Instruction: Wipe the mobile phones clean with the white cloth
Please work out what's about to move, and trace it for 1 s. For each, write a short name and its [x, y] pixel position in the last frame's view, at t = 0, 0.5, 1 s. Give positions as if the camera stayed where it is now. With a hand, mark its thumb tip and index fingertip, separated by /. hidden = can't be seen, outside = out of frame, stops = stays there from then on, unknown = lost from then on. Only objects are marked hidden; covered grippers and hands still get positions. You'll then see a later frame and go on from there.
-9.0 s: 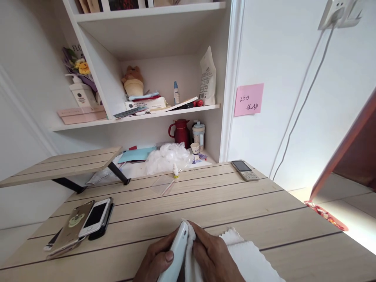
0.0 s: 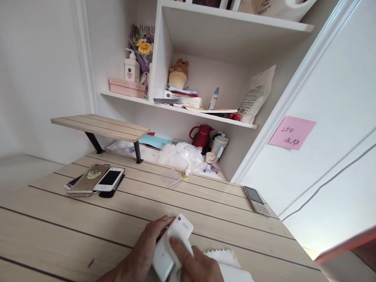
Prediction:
left hand: [167, 219]/[176, 222] [172, 222]/[179, 233] [172, 221]/[180, 225]

